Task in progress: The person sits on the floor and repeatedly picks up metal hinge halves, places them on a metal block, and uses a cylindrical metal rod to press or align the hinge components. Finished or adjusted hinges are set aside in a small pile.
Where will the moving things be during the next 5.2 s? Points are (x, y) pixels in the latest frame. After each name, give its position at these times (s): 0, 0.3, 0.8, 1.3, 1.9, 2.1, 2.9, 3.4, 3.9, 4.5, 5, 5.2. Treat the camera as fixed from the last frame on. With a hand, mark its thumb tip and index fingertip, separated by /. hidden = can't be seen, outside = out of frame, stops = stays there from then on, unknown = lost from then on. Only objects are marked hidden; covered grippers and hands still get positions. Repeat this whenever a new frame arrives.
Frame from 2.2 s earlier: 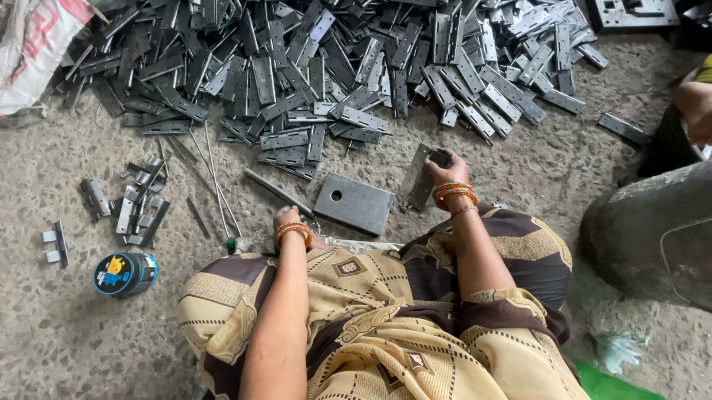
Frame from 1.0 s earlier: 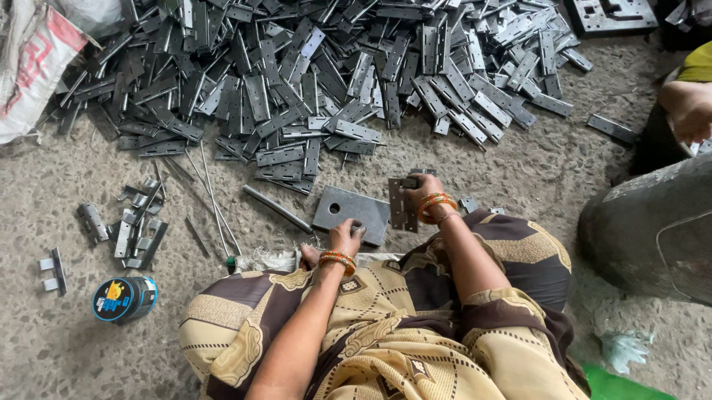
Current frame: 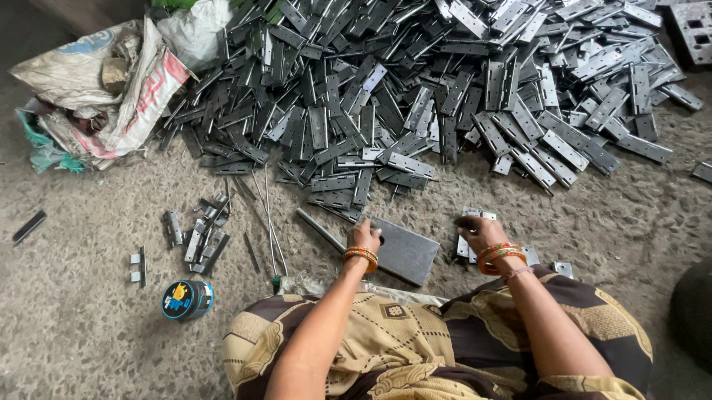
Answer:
steel butt hinge: (363, 187) (363, 187) (359, 185) (375, 189) (394, 235) (391, 236) (390, 218) (388, 228) (417, 223) (413, 229) (409, 233) (409, 235)
left hand: (381, 230)/(374, 226) (372, 202)/(359, 190) (361, 207)/(353, 189) (373, 207)/(373, 194) (381, 251)/(386, 239) (386, 244)/(387, 236) (384, 228)/(382, 224) (383, 242)/(378, 235) (415, 235)/(410, 224) (407, 233)/(409, 229) (395, 230)/(396, 234) (392, 232)/(397, 233)
right hand: (461, 229)/(459, 222) (440, 223)/(438, 217) (431, 226)/(428, 221) (424, 225)/(418, 220) (421, 229)/(414, 224) (419, 228)/(413, 224) (422, 232)/(416, 227) (420, 231)/(416, 223) (411, 221)/(425, 219) (415, 222)/(413, 210) (417, 232)/(420, 226) (419, 233)/(423, 227)

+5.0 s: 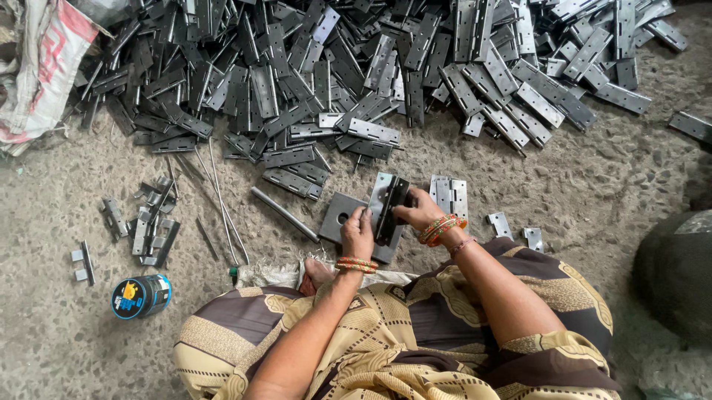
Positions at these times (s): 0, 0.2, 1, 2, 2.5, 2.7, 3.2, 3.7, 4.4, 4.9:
cylindrical metal rod: (285, 214) (285, 214) (281, 206) (260, 165) (332, 201) (280, 204) (261, 222) (256, 212) stops
steel butt hinge: (387, 208) (387, 210) (383, 207) (375, 203) (373, 207) (408, 207) (436, 217) (437, 191) stops
steel butt hinge: (293, 183) (293, 183) (293, 183) (293, 183) (293, 183) (293, 183) (293, 183) (289, 182) (273, 179) (296, 180)
left hand: (369, 209)/(372, 211) (367, 210)/(374, 210) (305, 211)/(297, 214) (291, 208)/(291, 190) (326, 227)/(329, 225) (286, 219)/(292, 226) (280, 230)/(278, 233) (296, 183)/(272, 181) (279, 195)/(261, 189) (288, 190)/(294, 189)
right hand: (394, 210)/(398, 200) (396, 212)/(400, 201) (387, 212)/(378, 199) (382, 208)/(367, 196) (380, 207)/(373, 193) (409, 201)/(410, 190) (441, 187)/(451, 168) (399, 213)/(393, 202) stops

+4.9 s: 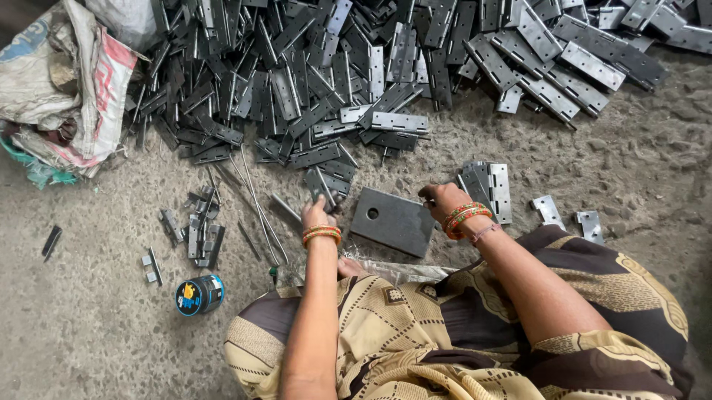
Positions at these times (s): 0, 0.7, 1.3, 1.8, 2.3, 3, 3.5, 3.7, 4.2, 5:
steel butt hinge: (320, 189) (389, 189) (427, 187) (414, 195) (410, 176) (396, 190) (400, 200) (399, 192) (409, 194) (405, 196)
left hand: (321, 194)/(328, 192) (383, 215)/(375, 210) (407, 205)/(410, 203) (391, 204)/(391, 206) (382, 204)/(377, 190) (368, 204)/(369, 188) (372, 210)/(375, 191) (365, 213)/(368, 198) (372, 207)/(380, 191) (379, 210)/(389, 188)
right hand: (431, 203)/(424, 194) (427, 200)/(422, 191) (412, 193)/(420, 183) (416, 202)/(416, 195) (408, 194)/(410, 193) (411, 184)/(409, 172) (425, 171)/(420, 159) (433, 163)/(427, 152) (439, 169)/(424, 156) (437, 175)/(428, 157)

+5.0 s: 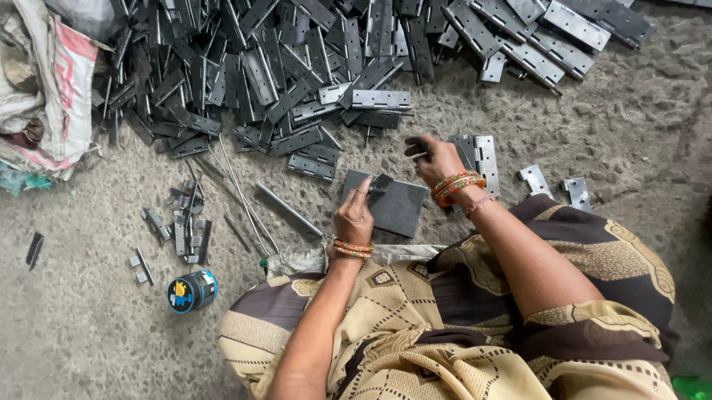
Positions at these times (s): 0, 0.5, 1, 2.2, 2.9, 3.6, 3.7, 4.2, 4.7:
steel butt hinge: (378, 187) (421, 180) (453, 168) (474, 145) stops
steel butt hinge: (311, 167) (311, 167) (311, 167) (321, 187) (305, 149) (359, 156) (363, 165) (394, 164) (387, 163)
left hand: (362, 199)/(369, 175) (375, 191)/(363, 174) (311, 191)/(298, 189) (315, 191)/(299, 192) (330, 167)/(304, 155) (363, 173)/(350, 166) (370, 183)/(358, 178) (396, 182)/(382, 171) (378, 182)/(373, 183)
right hand: (419, 156)/(408, 138) (422, 166)/(421, 155) (471, 154)/(471, 133) (439, 160)/(433, 148) (431, 161)/(423, 146) (426, 153)/(415, 142) (419, 154)/(409, 142) (388, 158)/(396, 159) (391, 168)/(391, 158)

